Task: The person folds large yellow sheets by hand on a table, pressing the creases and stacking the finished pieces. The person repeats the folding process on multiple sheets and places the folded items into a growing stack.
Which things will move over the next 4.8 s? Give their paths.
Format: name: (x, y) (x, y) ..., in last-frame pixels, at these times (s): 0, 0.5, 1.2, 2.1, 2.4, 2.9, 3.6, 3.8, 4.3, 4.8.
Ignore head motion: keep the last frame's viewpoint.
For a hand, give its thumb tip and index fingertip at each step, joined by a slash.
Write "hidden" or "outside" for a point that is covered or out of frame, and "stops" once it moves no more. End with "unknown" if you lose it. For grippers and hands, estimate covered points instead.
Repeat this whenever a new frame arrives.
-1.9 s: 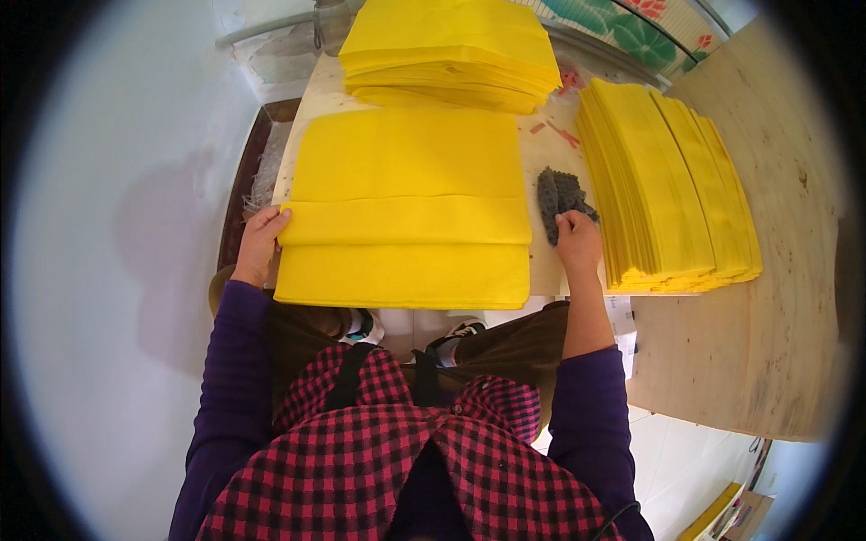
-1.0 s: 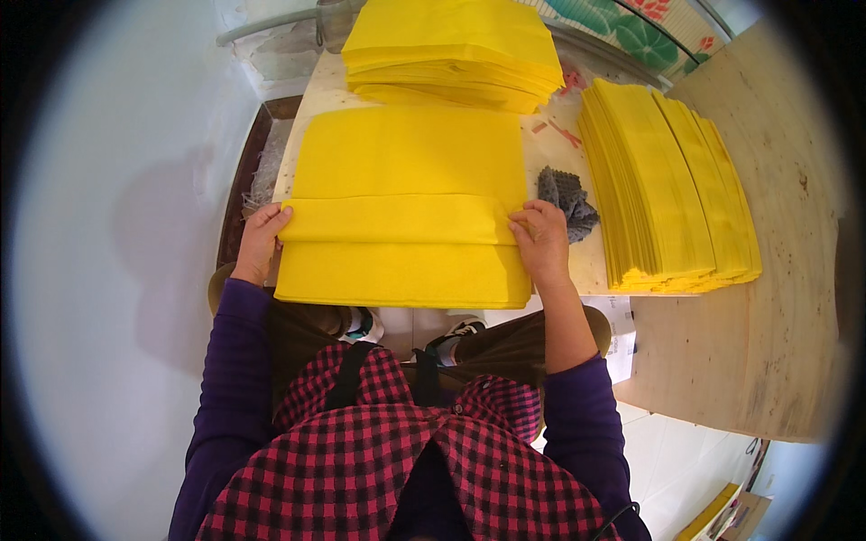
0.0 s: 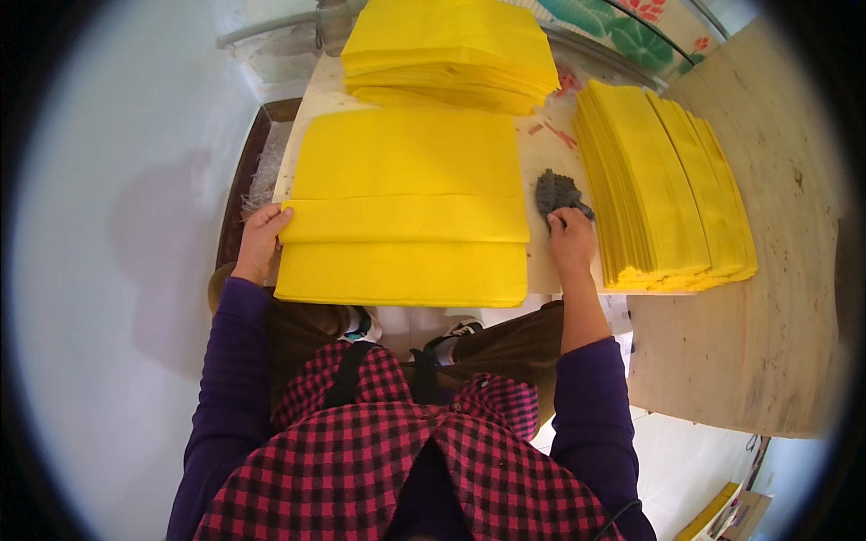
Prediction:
left hand: (287, 210)/(296, 211) (287, 208)/(296, 212) (279, 202)/(290, 210) (288, 233)/(289, 220) (287, 233)/(287, 221) (285, 210)/(287, 201) (299, 206)/(292, 180) (302, 209)/(292, 180) (390, 245)/(392, 194) (413, 253)/(409, 207)
right hand: (552, 219)/(555, 217) (509, 233)/(512, 211) (500, 260)/(506, 235) (517, 252)/(545, 206) (514, 253)/(539, 202) (525, 229)/(524, 220) (520, 219)/(529, 201) stops

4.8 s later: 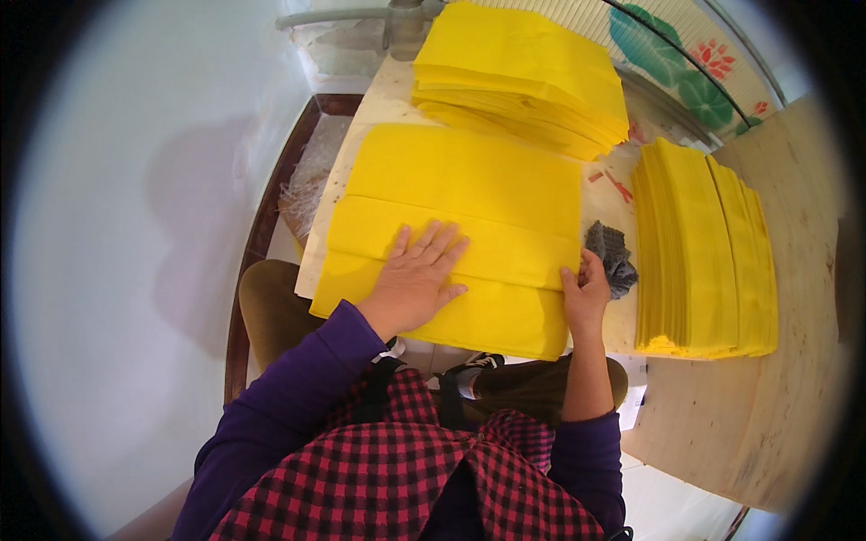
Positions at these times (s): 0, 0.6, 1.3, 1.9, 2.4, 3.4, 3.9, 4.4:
left hand: (458, 288)/(462, 240) (440, 283)/(446, 236) (400, 262)/(385, 213) (470, 281)/(464, 228) (390, 248)/(369, 206) (344, 255)/(360, 249) (334, 220)/(339, 218) (325, 225)/(337, 230)
right hand: (564, 270)/(576, 251) (427, 260)/(452, 215) (520, 272)/(560, 241) (518, 267)/(559, 238) (497, 269)/(541, 231) (583, 287)/(563, 291) (579, 263)/(574, 274) (577, 273)/(566, 281)

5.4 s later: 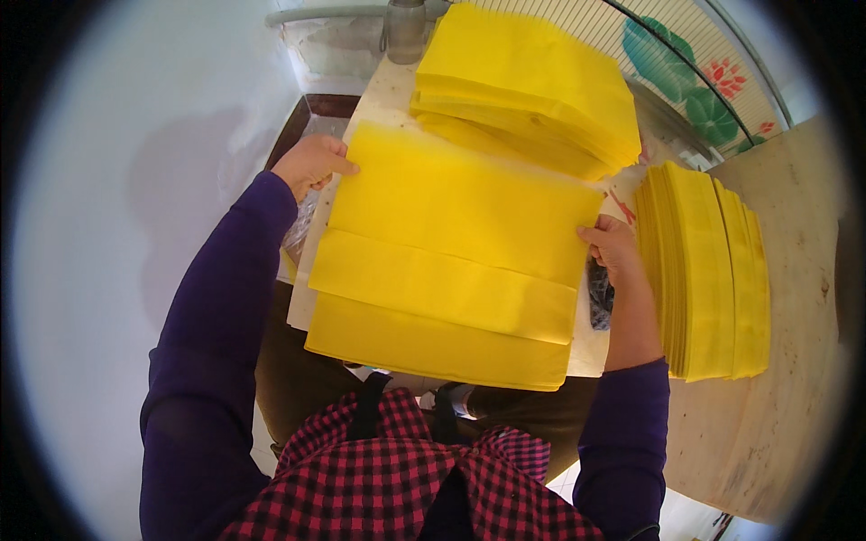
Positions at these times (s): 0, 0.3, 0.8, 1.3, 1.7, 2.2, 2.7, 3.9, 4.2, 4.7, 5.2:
bundle of yellow sheets: (457, 227) (458, 233) (452, 253) (449, 252) (450, 254) (456, 251) (459, 253) (450, 247) (453, 246) (457, 247) (449, 242)
left hand: (355, 166)/(354, 166) (349, 174)/(351, 172) (339, 216)/(338, 210) (332, 217)/(337, 214) (328, 197)/(342, 186) (440, 262)/(446, 218) (436, 266)/(442, 223) (442, 275)/(442, 231) (431, 273)/(439, 232) (439, 269)/(436, 230) (490, 272)/(477, 224)
right hand: (579, 228)/(580, 226) (586, 235)/(587, 232) (569, 285)/(573, 279) (584, 281)/(575, 280) (584, 281)/(574, 278) (581, 280)/(573, 270) (593, 282)/(589, 262) (480, 270)/(504, 232) (418, 253)/(456, 215) (511, 268)/(555, 243) unknown

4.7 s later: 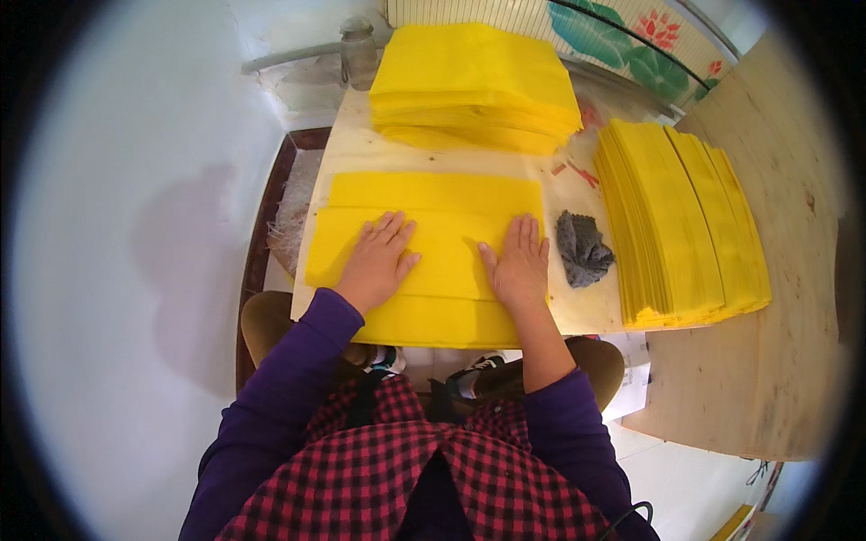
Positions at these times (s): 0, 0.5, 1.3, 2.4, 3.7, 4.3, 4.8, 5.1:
bundle of yellow sheets: (430, 235) (423, 232) (430, 237) (428, 233) (413, 92) (503, 145) (476, 168) (487, 183)
left hand: (416, 255)/(410, 223) (463, 251)/(446, 213) (393, 236)/(369, 201) (365, 235)/(341, 205) (362, 189)/(337, 117) (466, 200)/(469, 176) (444, 174)/(455, 140) (433, 180)/(452, 150)

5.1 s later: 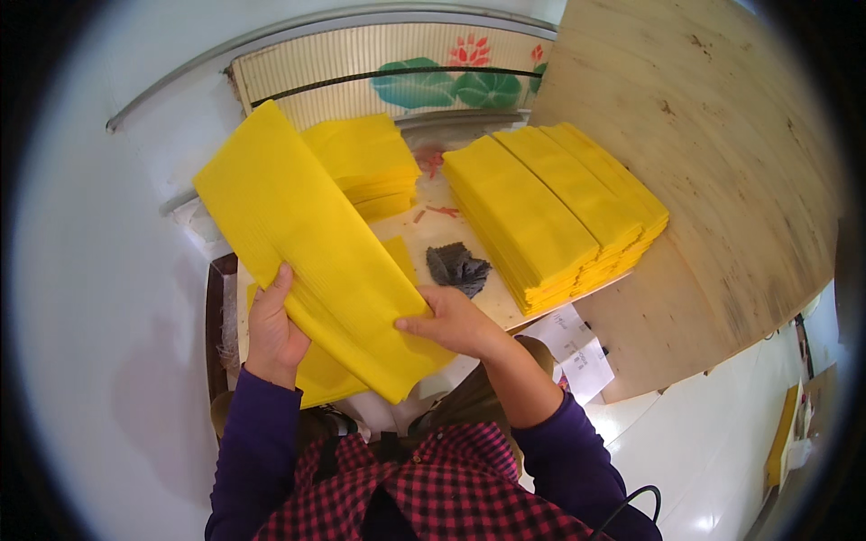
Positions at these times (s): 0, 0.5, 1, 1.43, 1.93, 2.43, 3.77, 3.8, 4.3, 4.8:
bundle of yellow sheets: (322, 253) (400, 237) (520, 190) (582, 178) (579, 191) (576, 191) (574, 193) (573, 192) (569, 180) (569, 180)
left hand: (284, 264)/(295, 240) (358, 236)/(372, 216) (483, 171)/(493, 162) (548, 135)/(551, 133) (543, 146)/(543, 148) (525, 145)/(524, 143) (514, 151)/(510, 137) (512, 150)/(507, 136) (456, 169)/(448, 142) (292, 327)/(283, 303)
right hand: (398, 322)/(393, 307) (493, 340)/(487, 323) (590, 294)/(586, 286) (635, 230)/(632, 231) (628, 221)/(638, 220) (626, 225)/(637, 220) (627, 228)/(637, 223) (627, 229)/(637, 223) (639, 235)/(643, 230) (470, 294)/(473, 295)

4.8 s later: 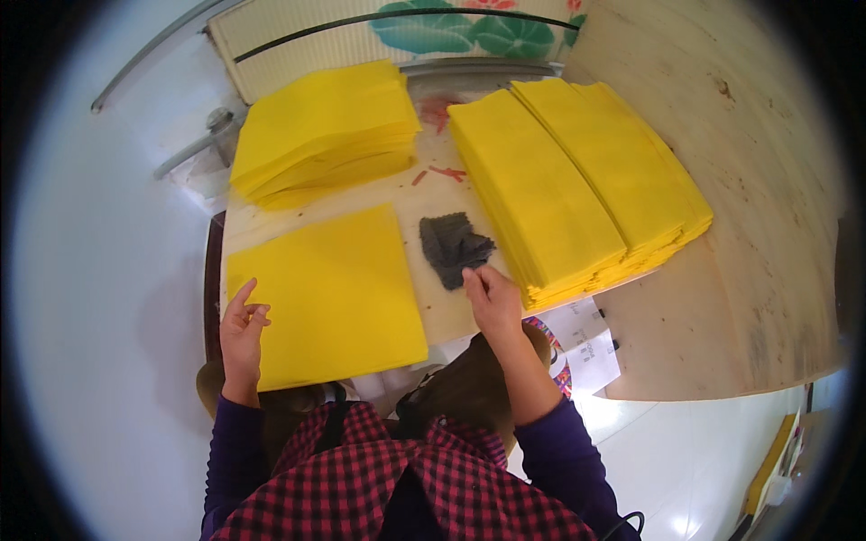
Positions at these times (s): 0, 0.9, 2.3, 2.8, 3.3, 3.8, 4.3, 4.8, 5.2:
left hand: (264, 307)/(256, 280) (217, 365)/(209, 350) (222, 368)/(217, 367) (223, 367)/(216, 370) (199, 353)/(203, 339) (219, 318)/(230, 303) (221, 322)/(232, 306) (227, 331)/(229, 320) (245, 324)/(245, 320)
right hand: (466, 277)/(470, 278) (502, 295)/(504, 280) (488, 354)/(498, 338) (484, 347)/(491, 342) (474, 349)/(477, 349) (475, 342)/(473, 334) (417, 341)/(433, 310) (430, 334)/(432, 312) (395, 295)/(394, 291)

